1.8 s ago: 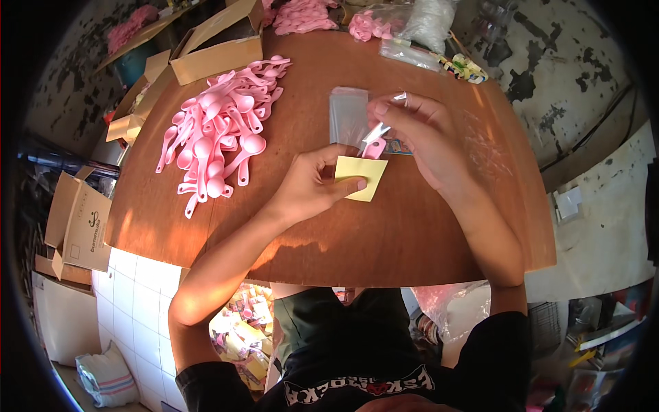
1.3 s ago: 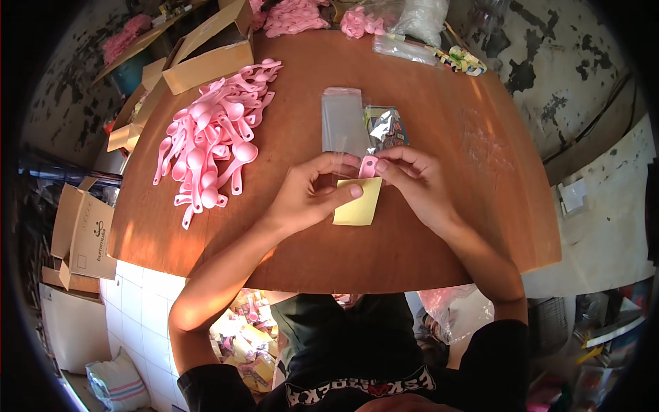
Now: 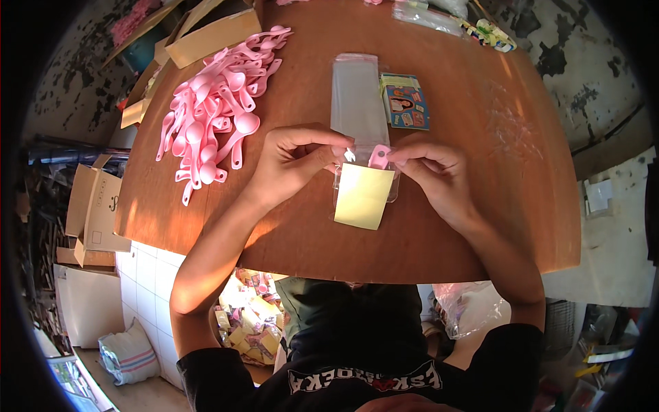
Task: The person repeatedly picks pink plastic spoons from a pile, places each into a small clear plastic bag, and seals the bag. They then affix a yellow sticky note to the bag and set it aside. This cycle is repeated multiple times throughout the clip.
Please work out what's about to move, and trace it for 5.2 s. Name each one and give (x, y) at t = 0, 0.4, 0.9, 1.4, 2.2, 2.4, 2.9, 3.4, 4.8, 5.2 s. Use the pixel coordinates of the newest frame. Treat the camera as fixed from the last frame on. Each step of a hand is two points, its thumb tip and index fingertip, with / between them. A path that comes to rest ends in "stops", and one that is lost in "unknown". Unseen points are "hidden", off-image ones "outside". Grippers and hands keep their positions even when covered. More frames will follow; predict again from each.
left hand: (337, 151)/(349, 143) (335, 153)/(346, 147) (337, 150)/(342, 139) (347, 170)/(350, 116) (244, 323)/(236, 291) (269, 332)/(273, 299) (337, 128)/(345, 121) (330, 135)/(337, 126) (351, 151)/(352, 137) (343, 143)/(348, 135)
right hand: (402, 158)/(390, 156) (400, 166)/(388, 162) (384, 178)/(381, 159) (380, 180)/(389, 127) (386, 156)/(388, 126) (375, 162)/(375, 136) (364, 180)/(366, 149) (365, 181)/(369, 145) (377, 149)/(377, 140) (381, 145)/(381, 137)

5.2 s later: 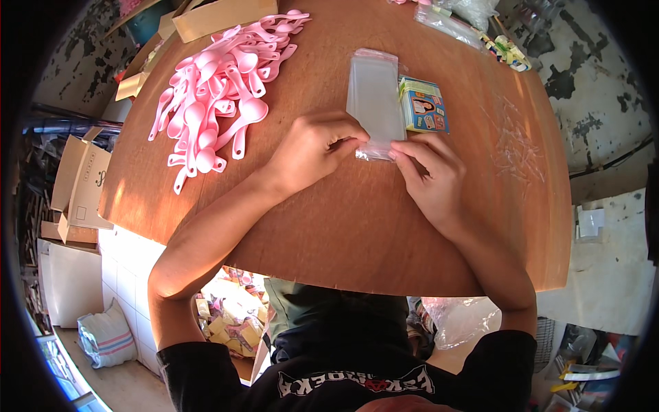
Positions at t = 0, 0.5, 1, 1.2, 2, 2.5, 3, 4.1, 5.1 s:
clear plastic bag: (375, 105) (377, 106) (377, 127) (370, 112) (363, 119) (378, 160) (365, 167) (375, 168) (383, 162)
yellow-backed printed card: (424, 108) (424, 108) (424, 108) (424, 108) (440, 122) (417, 137) (398, 145) (368, 172) (362, 168)
left hand: (357, 144)/(363, 136) (360, 153)/(369, 136) (366, 158)/(371, 147) (356, 137)/(358, 130) (349, 124)/(352, 117) (365, 158)/(368, 149) (368, 159)/(374, 140) (370, 176)/(379, 143) (369, 179)/(379, 150)
right hand: (397, 152)/(399, 144) (394, 162)/(398, 156) (394, 180)/(400, 168) (414, 159)/(422, 133) (477, 132)/(477, 125) (456, 145)/(457, 136) (441, 150)/(444, 136) (404, 175)/(396, 158) (409, 174)/(401, 154)

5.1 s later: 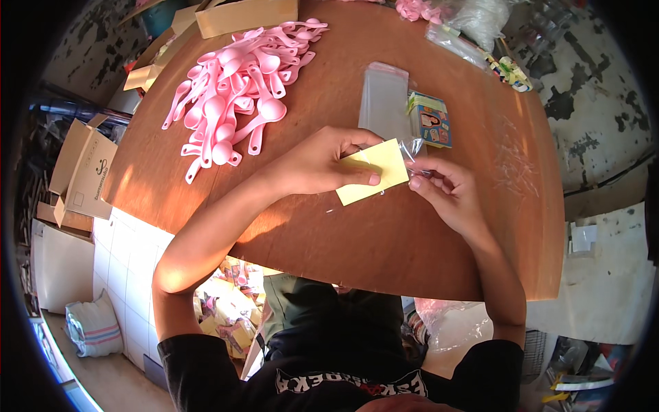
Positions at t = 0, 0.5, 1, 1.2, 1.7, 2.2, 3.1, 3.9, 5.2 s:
clear plastic bag: (391, 168) (381, 182) (402, 167) (403, 180) (403, 187) (395, 163) (378, 178) (378, 181) (418, 149)
yellow-backed printed card: (372, 172) (356, 188) (357, 187) (358, 198) (354, 206) (358, 182) (349, 200) (355, 202) (401, 160)
pink plastic spoon: hidden hidden hidden hidden (280, 77) (420, 99) (435, 195) (442, 144) (441, 138)
left hand: (379, 182)/(389, 157) (378, 191)/(393, 162) (388, 182)/(397, 158) (392, 192)/(410, 171) (389, 206)/(412, 187) (386, 173)/(401, 153) (380, 168)/(386, 159) (383, 166)/(386, 161) (383, 150)/(392, 123)
right hand: (414, 181)/(409, 162) (404, 193)/(393, 177) (468, 132)/(462, 117) (397, 130)/(390, 112) (293, 96)/(286, 84) (460, 116)/(457, 107) (444, 156)/(431, 144) (480, 126)/(476, 113) (468, 131)/(471, 117)

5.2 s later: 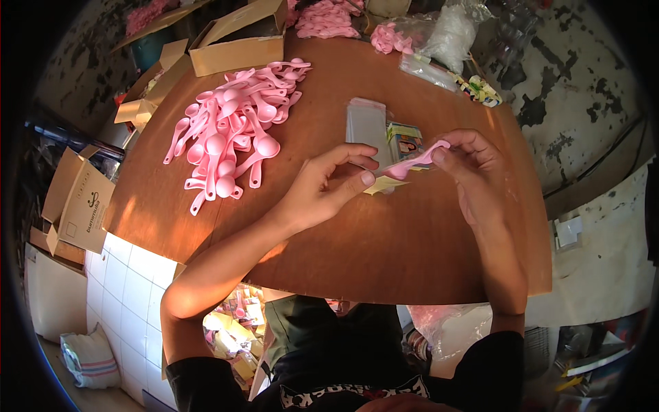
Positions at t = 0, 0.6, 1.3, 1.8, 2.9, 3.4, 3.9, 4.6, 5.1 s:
clear plastic bag: (396, 173) (413, 122) (356, 225) (354, 235) (359, 243) (356, 222) stops
yellow-backed printed card: (383, 184) (400, 133) (333, 247) (330, 253) (331, 258) (340, 243) stops
pink plastic spoon: (415, 162) (416, 122) (364, 212) (364, 227) (369, 236) (365, 211) stops
thin clear adhesive backing strip: hidden hidden hidden hidden (394, 210) (417, 183) (487, 164) (490, 174) (496, 182)
left hand: (368, 177)/(373, 154) (350, 149)/(352, 135) (372, 189)/(382, 178) (375, 204)/(385, 193) (377, 220)/(393, 204) (367, 193)/(375, 175) (364, 190)/(371, 173) (365, 193)/(371, 179) (365, 193)/(373, 178)
right hand: (437, 153)/(439, 140) (453, 99)/(452, 78) (402, 179)/(396, 171) (400, 197)/(396, 190) (401, 205)/(400, 204) (439, 171)/(437, 173) (496, 155)/(498, 156) (498, 171)/(498, 168) (514, 185)/(512, 183)

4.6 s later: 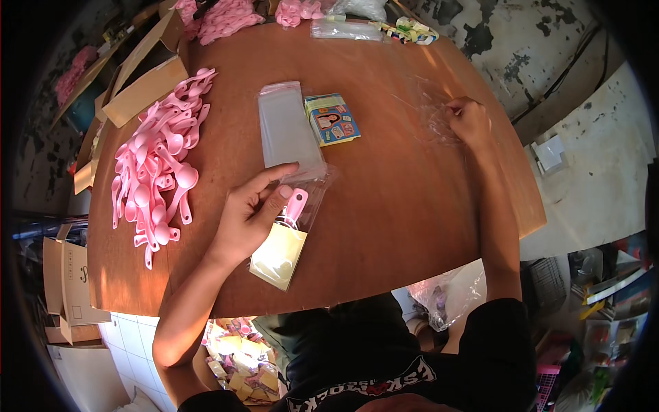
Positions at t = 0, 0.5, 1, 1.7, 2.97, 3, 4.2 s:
clear plastic bag: (290, 227) (289, 228) (291, 217) (291, 141) (304, 193) (302, 192) (295, 219)
yellow-backed printed card: (278, 254) (277, 256) (281, 248) (288, 161) (307, 222) (306, 223) (297, 230)
pink plastic spoon: (293, 210) (292, 212) (292, 205) (293, 136) (300, 186) (299, 186) (291, 194)
left hand: (288, 192)/(295, 172) (288, 192)/(295, 171) (280, 182)/(283, 152) (289, 184)/(247, 128) (282, 180)/(291, 173) (280, 179)/(290, 173) (262, 190)/(273, 184)
right hand: (450, 111)/(450, 106) (473, 121)/(471, 120) (321, 167)/(314, 143) (306, 89)/(309, 84) (321, 170)/(315, 163) (321, 169)/(315, 163) (329, 184)/(314, 181)

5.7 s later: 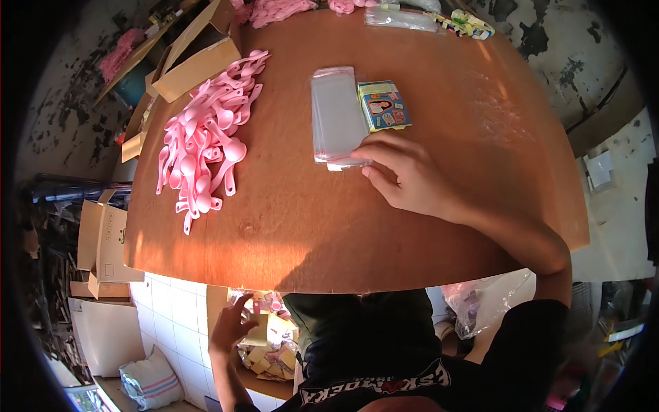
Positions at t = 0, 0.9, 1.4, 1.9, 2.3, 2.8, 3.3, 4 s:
left hand: (258, 330)/(251, 299) (305, 144)/(311, 133) (314, 161)/(324, 149) (314, 160)/(325, 150) (314, 163)/(327, 152) (314, 164)/(326, 153) (316, 166)/(329, 153) (319, 165)/(330, 148)
right hand: (371, 170)/(362, 156) (350, 183)/(351, 150) (354, 181)/(352, 146) (360, 175)/(355, 160) (361, 157)/(359, 151) (362, 154)/(355, 146) (367, 152)/(355, 140) (369, 147)/(360, 135)

